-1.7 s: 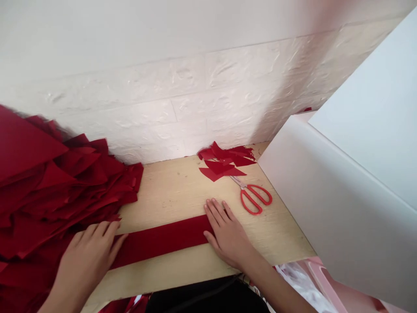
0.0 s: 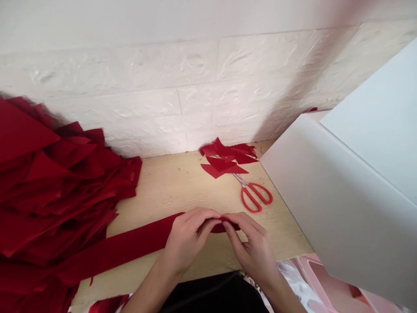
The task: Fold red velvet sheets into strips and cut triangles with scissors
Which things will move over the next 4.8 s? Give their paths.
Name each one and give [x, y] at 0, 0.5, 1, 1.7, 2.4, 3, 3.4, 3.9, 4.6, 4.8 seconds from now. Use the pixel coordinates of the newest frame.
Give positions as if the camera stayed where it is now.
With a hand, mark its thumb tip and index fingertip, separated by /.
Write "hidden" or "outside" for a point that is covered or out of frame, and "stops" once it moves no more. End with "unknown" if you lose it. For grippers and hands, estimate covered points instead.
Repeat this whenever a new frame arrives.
red velvet strip: [142, 241] [141, 241] [138, 244] [136, 250] [138, 250] [138, 252] [135, 252] [135, 252] [136, 250] [138, 249]
left hand: [217, 219]/[222, 219] [211, 218]/[221, 211] [211, 216]/[216, 218] [213, 219]/[219, 221] [211, 226]/[217, 232] [210, 225]/[211, 228] [207, 221]/[211, 228] [208, 222]/[212, 229] [205, 215]/[206, 222] [205, 215]/[207, 220]
right hand: [226, 221]/[218, 218] [224, 220]/[214, 217] [223, 222]/[217, 215] [221, 223]/[220, 220] [223, 227]/[221, 225] [219, 226]/[216, 224] [218, 226]/[216, 223] [215, 224]/[212, 222] [221, 223]/[222, 222] [222, 223]/[224, 224]

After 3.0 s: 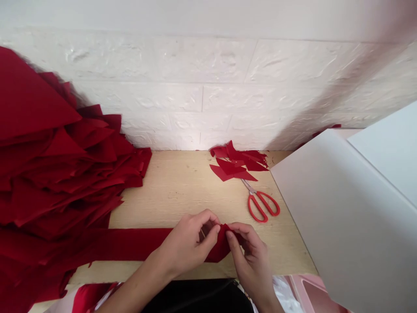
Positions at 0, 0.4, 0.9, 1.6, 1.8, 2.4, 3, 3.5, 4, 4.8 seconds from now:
red velvet strip: [145, 243] [142, 243] [142, 243] [143, 241] [145, 240] [143, 239] [142, 242] [143, 242] [148, 242] [184, 238]
left hand: [220, 228]/[220, 232] [217, 224]/[219, 231] [218, 224]/[220, 232] [215, 217]/[215, 224] [215, 218]/[216, 222] [212, 215]/[216, 213] [217, 213]/[219, 221] [217, 213]/[216, 222] [228, 215]/[232, 224] [211, 223]/[196, 228]
right hand: [228, 231]/[225, 228] [227, 231]/[224, 227] [224, 228]/[221, 226] [231, 228]/[230, 227] [233, 229]/[233, 229] [233, 229]/[234, 222] [233, 231]/[237, 227] [234, 231]/[238, 226] [229, 217]/[231, 227] [260, 202]/[255, 210]

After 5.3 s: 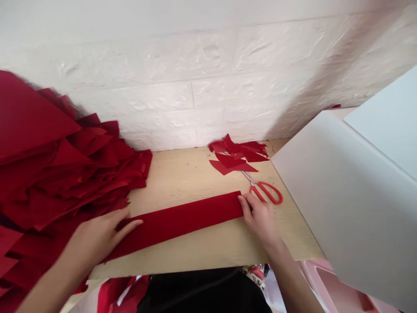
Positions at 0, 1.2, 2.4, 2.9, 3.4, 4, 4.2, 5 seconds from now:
red velvet strip: [173, 223] [173, 217] [148, 223] [174, 218] [168, 220] [163, 220] [165, 221] [173, 218]
right hand: [239, 196]/[238, 205] [235, 198]/[240, 205] [242, 206]/[237, 208] [242, 206]/[237, 206] [240, 204]/[237, 207] [236, 201]/[238, 207] [236, 202]/[237, 207] [249, 200]/[243, 200]

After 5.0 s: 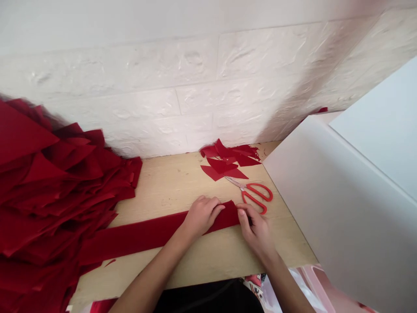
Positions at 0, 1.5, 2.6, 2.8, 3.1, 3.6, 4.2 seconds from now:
red velvet strip: [162, 231] [159, 232] [155, 239] [170, 248] [161, 251] [145, 243] [161, 226]
left hand: [223, 205]/[219, 211] [229, 197]/[230, 203] [226, 217]/[212, 215] [205, 227]/[194, 225] [151, 251]/[143, 255] [207, 230]/[208, 209] [150, 234]/[159, 212]
right hand: [240, 208]/[234, 208] [235, 207]/[234, 216] [240, 207]/[242, 220] [245, 206]/[245, 219] [229, 203]/[229, 215] [218, 195]/[219, 202] [219, 192]/[221, 199]

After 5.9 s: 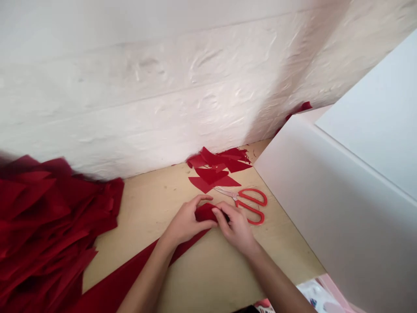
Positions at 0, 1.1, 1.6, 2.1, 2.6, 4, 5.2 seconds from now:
red velvet strip: [143, 263] [124, 279] [125, 279] [130, 274] [114, 274] [88, 293] [93, 292]
red-handled scissors: [243, 200] [243, 200] [243, 200] [238, 198] [255, 220] [199, 256] [199, 257]
left hand: [215, 221]/[212, 198] [206, 205]/[198, 219] [206, 209]/[205, 217] [203, 207]/[199, 218] [190, 198]/[183, 210] [180, 199]/[169, 217] [183, 203]/[174, 219]
right hand: [213, 206]/[212, 215] [211, 202]/[210, 208] [211, 204]/[207, 206] [242, 202]/[239, 194] [251, 227]/[254, 219] [183, 267]/[191, 262] [181, 266]/[192, 270]

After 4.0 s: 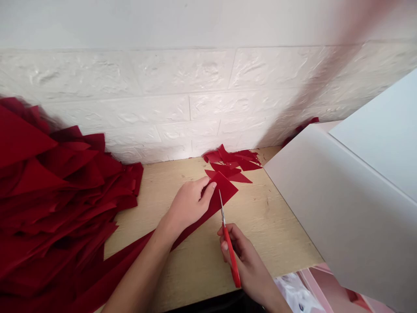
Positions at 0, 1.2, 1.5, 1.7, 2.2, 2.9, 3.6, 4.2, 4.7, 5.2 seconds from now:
red velvet strip: [142, 248] [140, 250] [140, 251] [140, 252] [138, 257] [137, 259] [137, 259] [138, 260] [140, 257] [140, 260]
red-handled scissors: [226, 233] [225, 235] [224, 233] [225, 231] [224, 231] [223, 230] [224, 225] [226, 224] [228, 228] [229, 227]
left hand: [214, 183]/[204, 197] [214, 188]/[205, 200] [213, 188]/[205, 201] [215, 190]/[205, 203] [216, 192]/[205, 204] [217, 195]/[207, 206] [219, 198]/[210, 210] [221, 201]/[211, 212] [222, 199]/[215, 214] [224, 202]/[218, 217]
right hand: [219, 237]/[217, 239] [216, 237]/[218, 246] [216, 234]/[219, 246] [217, 232]/[220, 244] [218, 230]/[218, 243] [217, 227]/[218, 242] [218, 222]/[220, 238] [219, 220]/[223, 238] [223, 224]/[223, 239] [221, 223]/[223, 239]

